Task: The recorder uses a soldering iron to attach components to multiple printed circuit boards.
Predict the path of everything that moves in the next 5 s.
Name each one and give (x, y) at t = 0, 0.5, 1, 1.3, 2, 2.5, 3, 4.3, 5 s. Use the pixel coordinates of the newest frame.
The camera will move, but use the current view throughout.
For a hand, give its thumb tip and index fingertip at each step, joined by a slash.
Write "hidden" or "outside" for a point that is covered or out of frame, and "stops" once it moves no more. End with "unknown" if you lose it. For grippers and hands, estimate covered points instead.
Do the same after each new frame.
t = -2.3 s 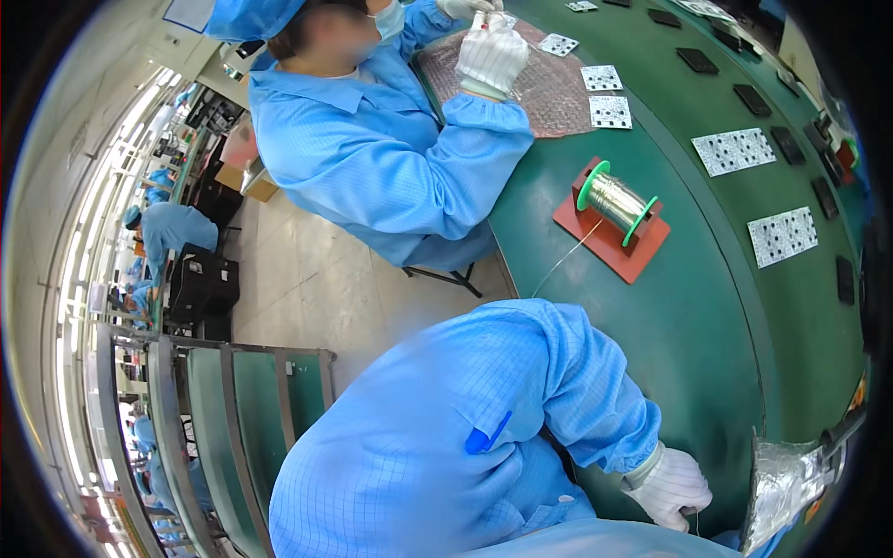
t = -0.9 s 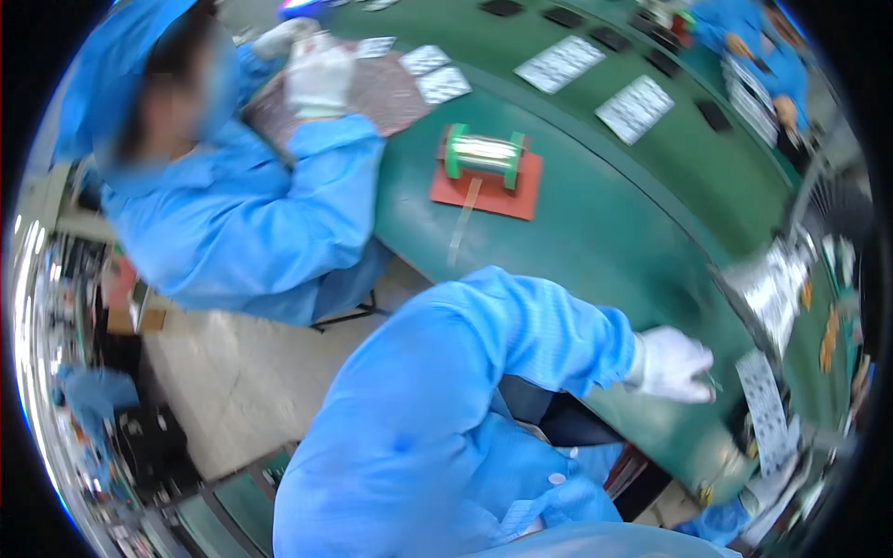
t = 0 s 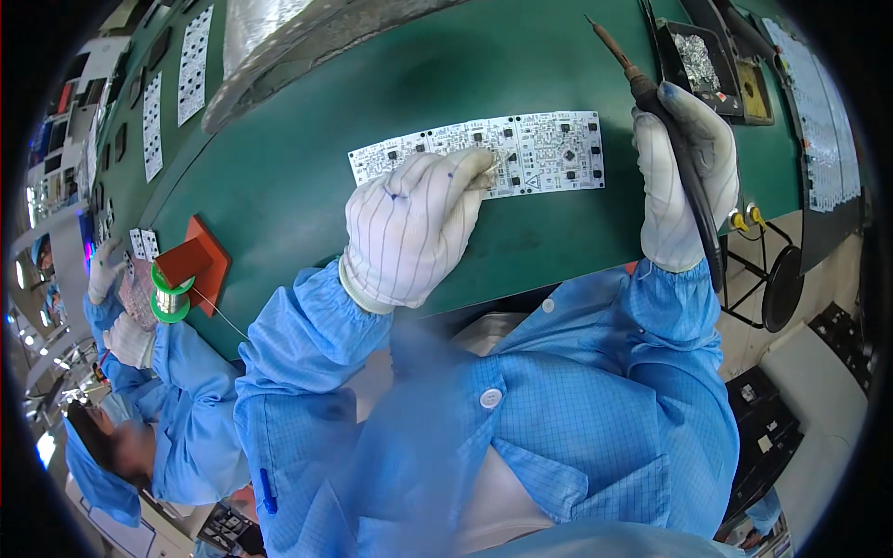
soldering iron: (667, 128) (669, 128) (673, 126) (661, 116) (665, 116) (660, 112) (679, 125) (703, 126) (709, 140)
piece of solder wire: (498, 162) (528, 214) (489, 219) (433, 204) (415, 194) (411, 190) (392, 182) (350, 227) (346, 189)
white circuit board panel: (481, 153) (484, 158) (473, 165) (465, 166) (450, 177) (435, 177) (436, 185) (412, 210) (387, 239)
left hand: (471, 186)/(480, 161) (510, 229)/(504, 214) (458, 233)/(446, 226) (415, 216)/(404, 209) (398, 199)/(382, 199) (395, 199)/(382, 198) (404, 207)/(389, 206) (374, 224)/(318, 255) (369, 218)/(325, 227)
right hand: (641, 120)/(663, 93) (647, 127)/(666, 96) (665, 125)/(673, 96) (656, 121)/(667, 93) (665, 126)/(676, 99) (666, 121)/(674, 95) (654, 106)/(664, 91) (651, 124)/(685, 96) (659, 128)/(692, 102)

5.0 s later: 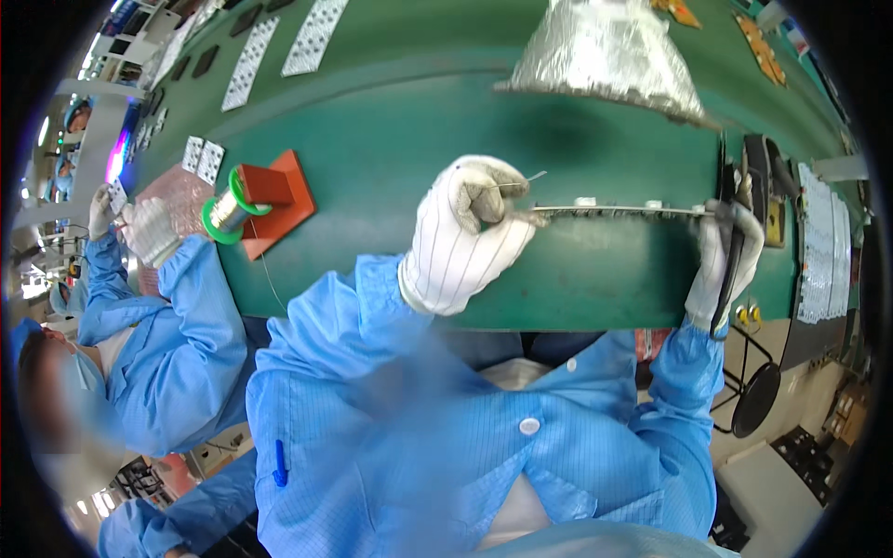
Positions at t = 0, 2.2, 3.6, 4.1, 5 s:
soldering iron: (738, 230) (693, 68) (767, 255) (706, 232) (723, 225)
white circuit board panel: (618, 211) (369, 27) stops
white circuit board panel: hidden (660, 5) (721, 181) (582, 188) (574, 202)
left hand: (526, 214)/(491, 203) (625, 239)/(605, 233) (630, 220)/(616, 205) (517, 210)/(493, 183) (497, 179)/(496, 174)
right hand: (709, 219)/(732, 204) (689, 46)/(688, 32) (775, 241)/(780, 218) (698, 218)/(711, 198) (713, 225)/(727, 212)

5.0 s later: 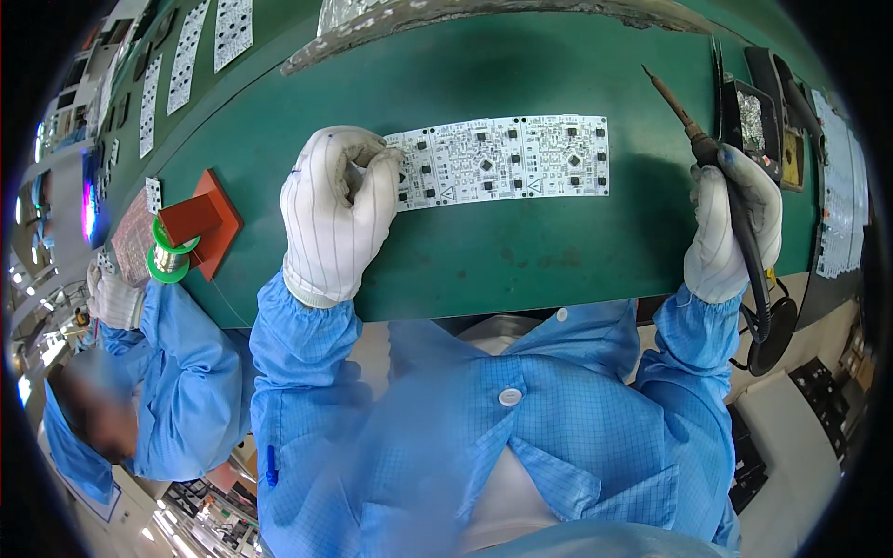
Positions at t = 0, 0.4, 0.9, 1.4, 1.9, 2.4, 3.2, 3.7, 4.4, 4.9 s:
soldering iron: (719, 170) (713, 166) (711, 161) (647, 248) (572, 281) (582, 278) (569, 279) (713, 227) (779, 203) (603, 138)
piece of solder wire: (395, 149) (421, 169) (430, 190) (439, 194) (455, 196) (459, 190) (451, 182) (389, 133) (373, 129) (435, 152)
white circuit board panel: (488, 159) (488, 160) (484, 162) (466, 168) (460, 173) (465, 172) (468, 171) (451, 175) (443, 174) (497, 187)
left hand: (379, 158)/(373, 154) (411, 177)/(395, 171) (404, 196)/(401, 182) (411, 198)/(403, 190) (422, 198)/(413, 190) (428, 194)/(416, 188) (426, 185)/(413, 178) (360, 143)/(354, 148) (348, 137)/(336, 140) (410, 159)/(395, 164)
right hand: (703, 170)/(725, 152) (706, 167)/(717, 146) (701, 163)/(716, 142) (647, 239)/(656, 218) (549, 274)/(558, 258) (564, 275)/(572, 261) (555, 283)/(561, 270) (715, 238)/(727, 225) (776, 207)/(778, 193) (601, 154)/(598, 140)

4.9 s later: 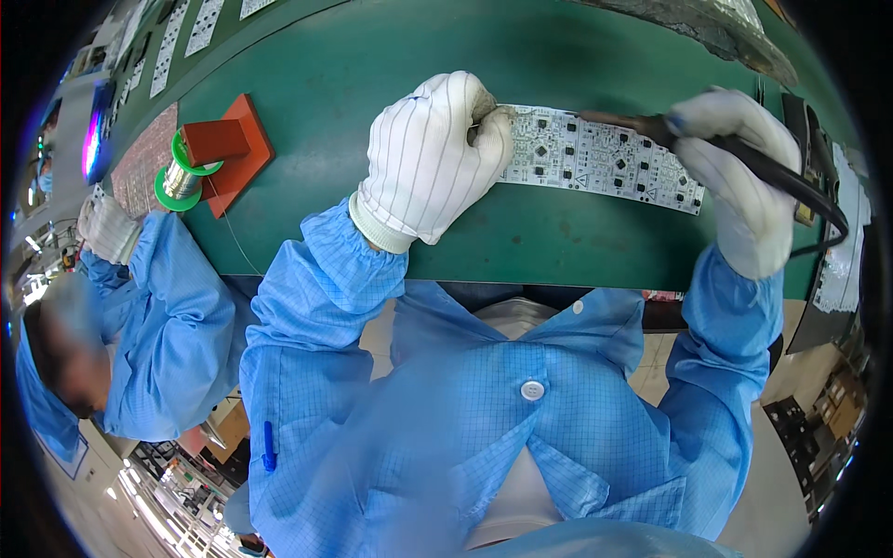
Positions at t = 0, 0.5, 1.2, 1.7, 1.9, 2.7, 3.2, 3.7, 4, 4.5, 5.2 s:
soldering iron: (691, 137) (667, 122) (667, 119) (683, 117) (786, 192) (747, 181) (741, 167) (741, 179) (729, 187) (704, 189) (702, 187)
piece of solder wire: (519, 113) (529, 114) (524, 114) (495, 64) (509, 75) (426, 29) (406, 33) (386, 55) (400, 31) (272, 97) (351, 15)
white circuit board panel: (593, 155) (585, 154) (583, 152) (593, 152) (593, 152) (600, 112) (586, 108) (579, 109) (577, 112) (439, 109) outside
left hand: (491, 115)/(477, 115) (496, 119)/(479, 114) (495, 116)/(478, 115) (464, 81)/(452, 86) (481, 84)/(463, 86) (468, 108)/(409, 89) (447, 132)/(384, 105) (435, 143)/(370, 116) (432, 118)/(405, 89) (297, 129)/(302, 134) (376, 39)/(373, 36)
right hand: (689, 148)/(684, 137) (654, 126)/(645, 112) (660, 148)/(645, 114) (684, 136)/(674, 116) (779, 195)/(784, 176) (717, 165)/(743, 144) (703, 159)/(733, 134) (700, 171)/(735, 148) (699, 174)/(727, 151) (680, 166)/(693, 152) (679, 167)/(686, 151)

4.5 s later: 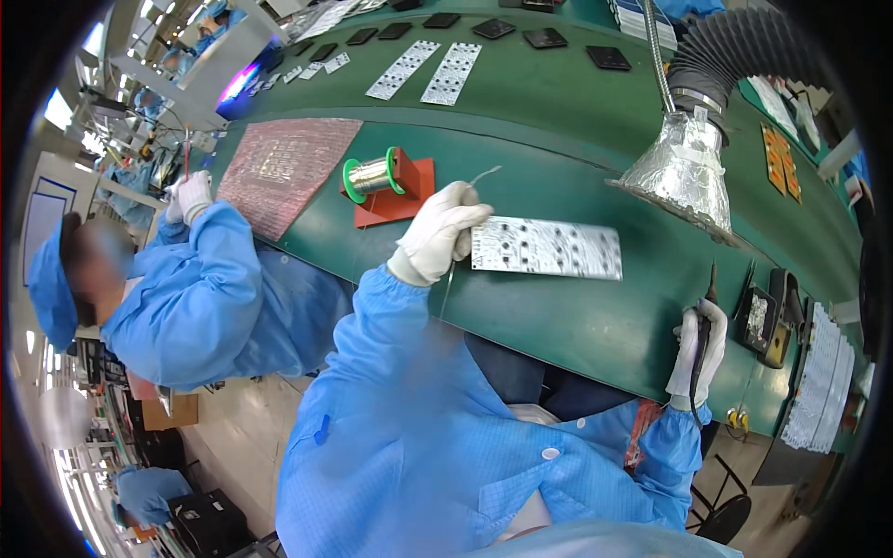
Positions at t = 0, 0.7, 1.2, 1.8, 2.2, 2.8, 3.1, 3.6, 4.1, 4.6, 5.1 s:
soldering iron: (705, 324) (703, 324) (699, 316) (706, 328) (762, 344) hidden hidden hidden hidden hidden (787, 394)
piece of solder wire: (481, 176) (533, 156) (560, 213) (658, 303) (667, 291) (675, 286) (677, 277) (679, 279) (679, 277) (681, 275) (678, 267)
white circuit board panel: (546, 248) (524, 65) stops
white circuit board panel: hidden hidden hidden hidden (659, 89) (659, 89) (657, 90) (660, 91) (676, 95) (767, 190) (728, 343)
left hand: (490, 207)/(480, 213) (541, 181)/(535, 178) (558, 237)/(553, 240) (648, 294)/(645, 311) (657, 283)/(652, 298) (659, 282)/(666, 292) (661, 277)/(668, 288) (662, 279)/(672, 285) (664, 278)/(673, 288) (662, 276)/(671, 283) (660, 282)/(657, 285)
right hand: (692, 309)/(700, 302) (691, 310)/(696, 301) (686, 307)/(691, 297) (701, 313)/(712, 304) (752, 325)/(761, 316) (712, 155)/(704, 145) (681, 120)/(672, 114) (697, 139)/(688, 135) (745, 147)/(737, 144) (794, 192)/(799, 186) (791, 362)/(795, 353)

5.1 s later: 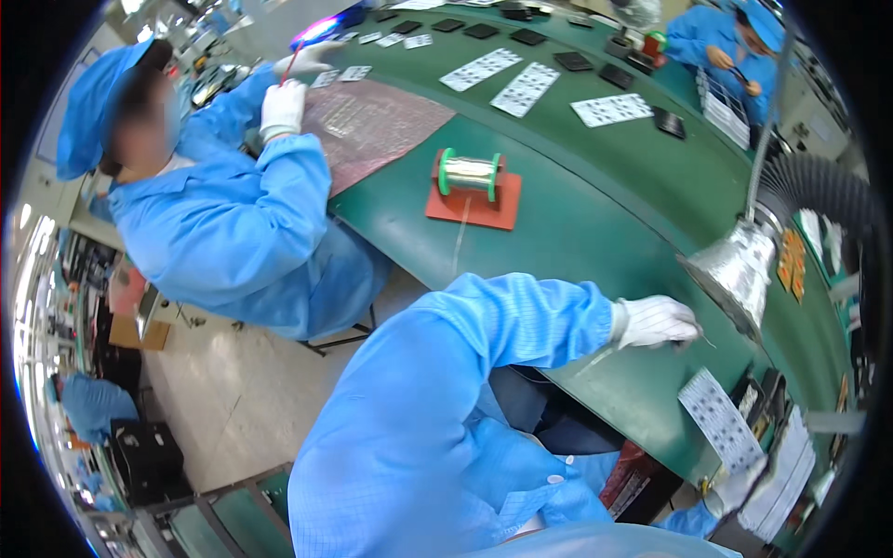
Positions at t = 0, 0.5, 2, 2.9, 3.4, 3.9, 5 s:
soldering iron: (754, 481) (716, 409) (678, 434) (679, 431) (670, 435) stops
piece of solder wire: (705, 339) hidden (649, 379) (642, 361) (638, 350) (644, 348) (634, 349)
white circuit board panel: (720, 418) (687, 367) (658, 344) (661, 359) (671, 363) stops
left hand: (688, 347)/(682, 349) (652, 375)/(651, 352) (636, 376)/(642, 366) (621, 343)/(622, 334) (630, 341)/(632, 332) (632, 340)/(633, 332) (628, 357)/(630, 334)
right hand: (765, 453)/(771, 447) (714, 393)/(730, 382) (667, 434)/(683, 427) (671, 435)/(684, 432) (656, 440)/(671, 429) stops

